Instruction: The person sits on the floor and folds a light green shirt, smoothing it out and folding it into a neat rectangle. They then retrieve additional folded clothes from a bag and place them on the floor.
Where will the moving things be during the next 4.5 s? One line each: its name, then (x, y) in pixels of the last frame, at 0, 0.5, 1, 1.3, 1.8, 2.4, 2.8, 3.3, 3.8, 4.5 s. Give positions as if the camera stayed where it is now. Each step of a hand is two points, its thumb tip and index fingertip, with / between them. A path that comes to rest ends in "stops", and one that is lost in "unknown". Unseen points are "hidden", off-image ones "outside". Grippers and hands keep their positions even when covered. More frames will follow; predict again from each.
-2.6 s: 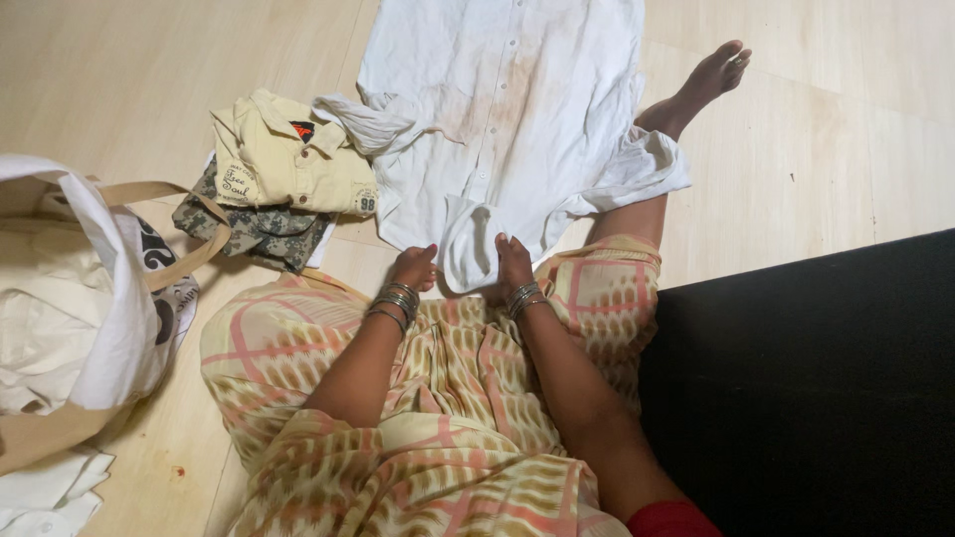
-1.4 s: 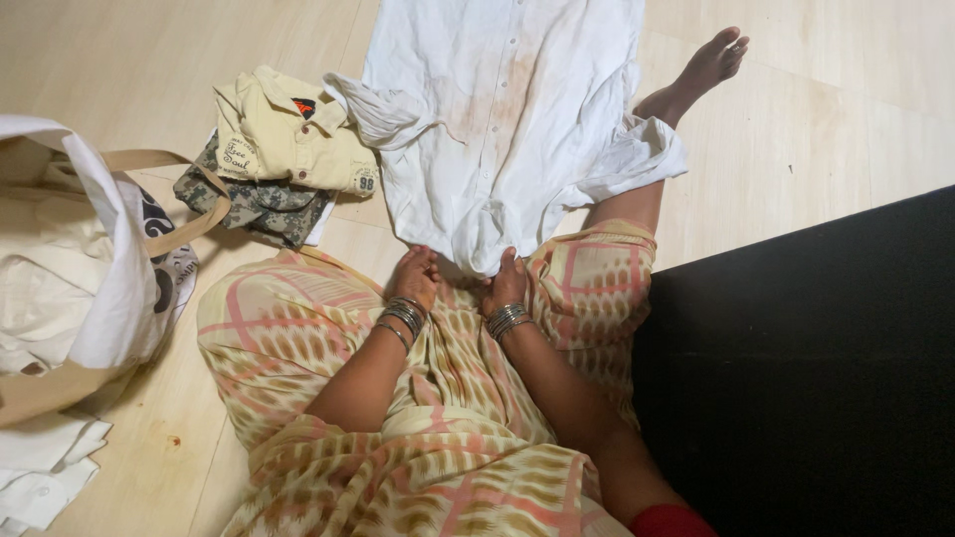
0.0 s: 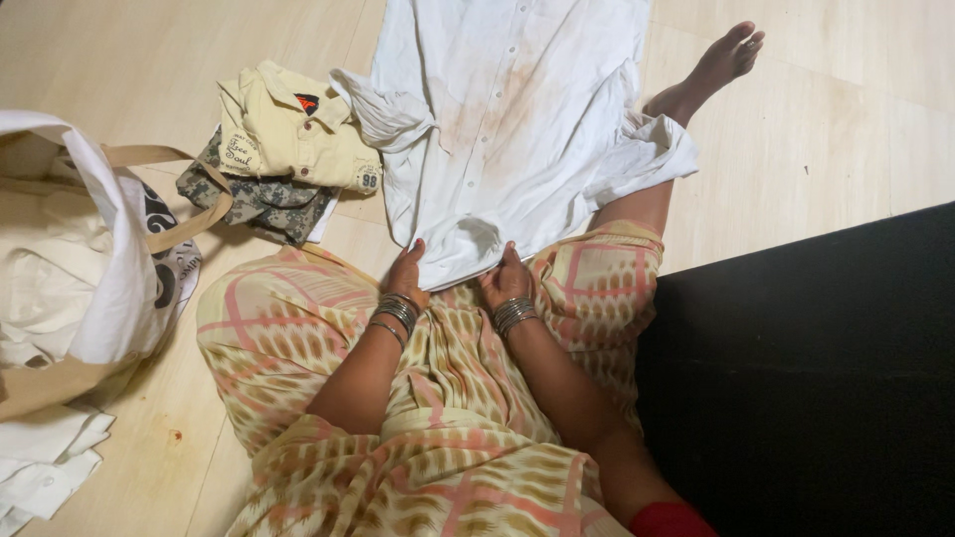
pale stained button-up shirt: (504, 131) (506, 135) (499, 133) (505, 132) (505, 129) (486, 140) (485, 129) (487, 127) (473, 131) (475, 151)
left hand: (421, 240)/(425, 235) (420, 256)/(403, 238) (414, 251)/(425, 224) (425, 258)/(416, 212) (413, 250)/(391, 214) (427, 267)/(424, 227) (388, 256)/(392, 215) (431, 273)/(430, 242) (360, 258)/(386, 228) (432, 289)/(437, 273)
right hand: (508, 241)/(495, 238) (505, 228)/(519, 226) (485, 247)/(483, 228) (473, 261)/(494, 219) (480, 251)/(523, 220) (452, 273)/(447, 239) (518, 241)/(529, 206) (435, 270)/(432, 232) (539, 224)/(560, 194) (580, 201)/(590, 207)

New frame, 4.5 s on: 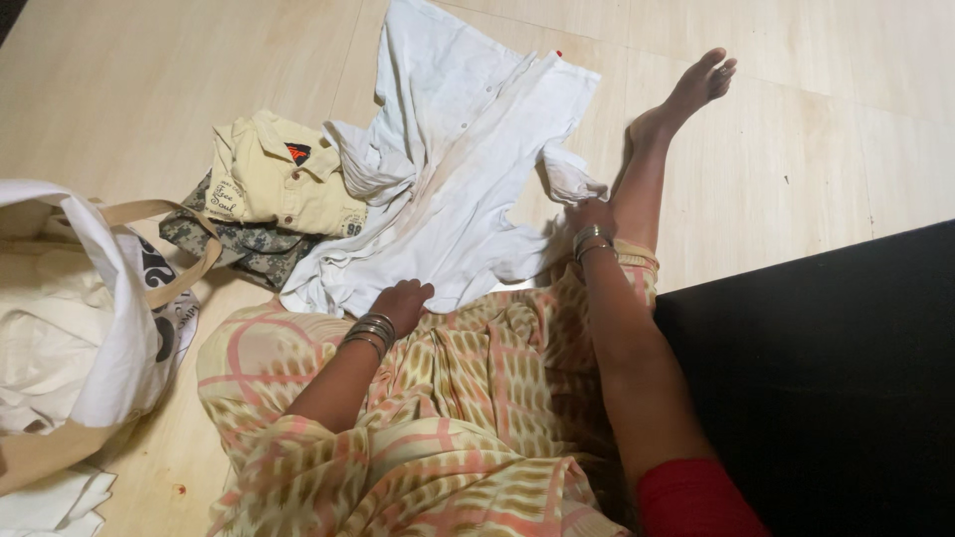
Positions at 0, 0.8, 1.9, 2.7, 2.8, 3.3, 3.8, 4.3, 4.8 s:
pale stained button-up shirt: (455, 172) (446, 168) (471, 180) (444, 187) (441, 189) (454, 180) stops
left hand: (423, 312)/(426, 295) (391, 305)/(394, 304) (402, 305)/(404, 295) (409, 349)/(419, 318) (415, 345)/(421, 316) (361, 321)/(358, 326) (317, 295)/(316, 295) (406, 323)/(404, 275) (359, 280)/(356, 264)
right hand: (564, 211)/(575, 216) (581, 190)/(576, 189) (713, 122)/(710, 122) (595, 135)/(618, 120) (546, 171)/(566, 145) (450, 291)/(432, 256) (526, 218)/(547, 186) (501, 228)/(518, 193) (504, 249)/(518, 233)

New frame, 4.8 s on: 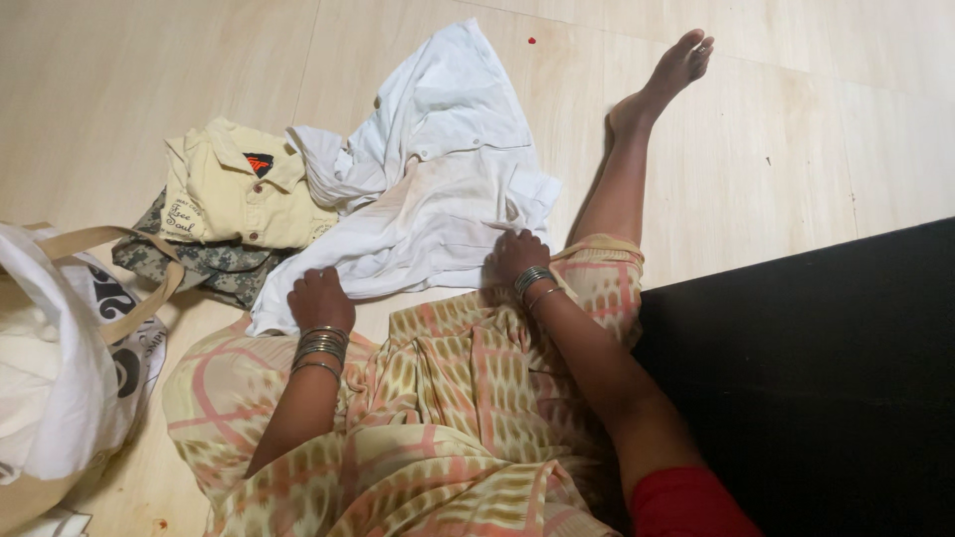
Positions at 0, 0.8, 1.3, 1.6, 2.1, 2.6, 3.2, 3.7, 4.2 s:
pale stained button-up shirt: (430, 186) (443, 200) (446, 201) (484, 206) (473, 206) (464, 209) (463, 210) (455, 207) (447, 208)
stack of folded yellow and camouflage clothes: (239, 206) (239, 206) (239, 206) (245, 206) (215, 194) (182, 192) stops
left hand: (343, 291)/(340, 275) (391, 316)/(395, 270) (352, 282)/(329, 252) (307, 235)/(278, 200) (279, 226)/(271, 181) (312, 254)/(305, 233) (311, 307)/(279, 309) (215, 237)/(221, 229) (229, 231)/(234, 229)
right hand: (488, 254)/(502, 238) (528, 231)/(557, 199) (544, 232)/(551, 222) (638, 198)/(656, 190) (601, 225)/(605, 211) (600, 224)/(604, 211) (599, 221)/(600, 207) (602, 219)/(603, 206) (621, 217)/(626, 201)

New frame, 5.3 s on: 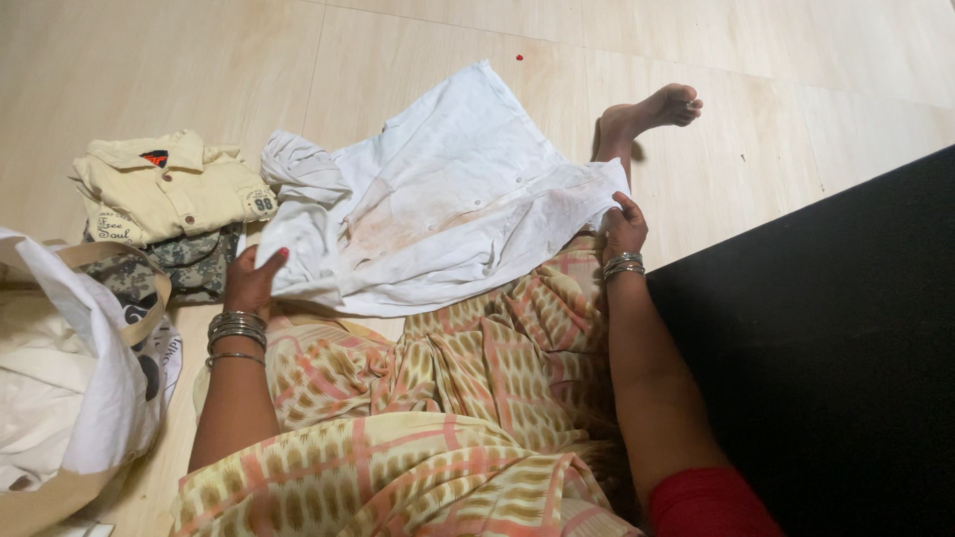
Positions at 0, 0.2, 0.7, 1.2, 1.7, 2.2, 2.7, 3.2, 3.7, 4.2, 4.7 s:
pale stained button-up shirt: (440, 209) (426, 205) (425, 209) (432, 198) (443, 202) (443, 219) (432, 244) (384, 268) (399, 270) (431, 251) (349, 235)
left hand: (284, 255)/(279, 246) (207, 248)/(199, 241) (236, 246)/(223, 239) (409, 309)/(410, 289) (327, 275)/(331, 254) (349, 261)/(336, 251) (295, 269)/(303, 251) (240, 279)/(268, 258) (175, 279)/(205, 261) (408, 238)/(414, 197) (181, 194)/(196, 167)
right hand: (610, 209)/(615, 194) (611, 208)/(618, 195) (581, 223)/(576, 207) (405, 299)/(376, 265) (441, 270)/(442, 255) (490, 212)/(485, 205) (509, 239)/(516, 229) (405, 400)/(372, 347) (512, 279)/(506, 266) (423, 241)/(430, 218) (491, 235)/(491, 220)

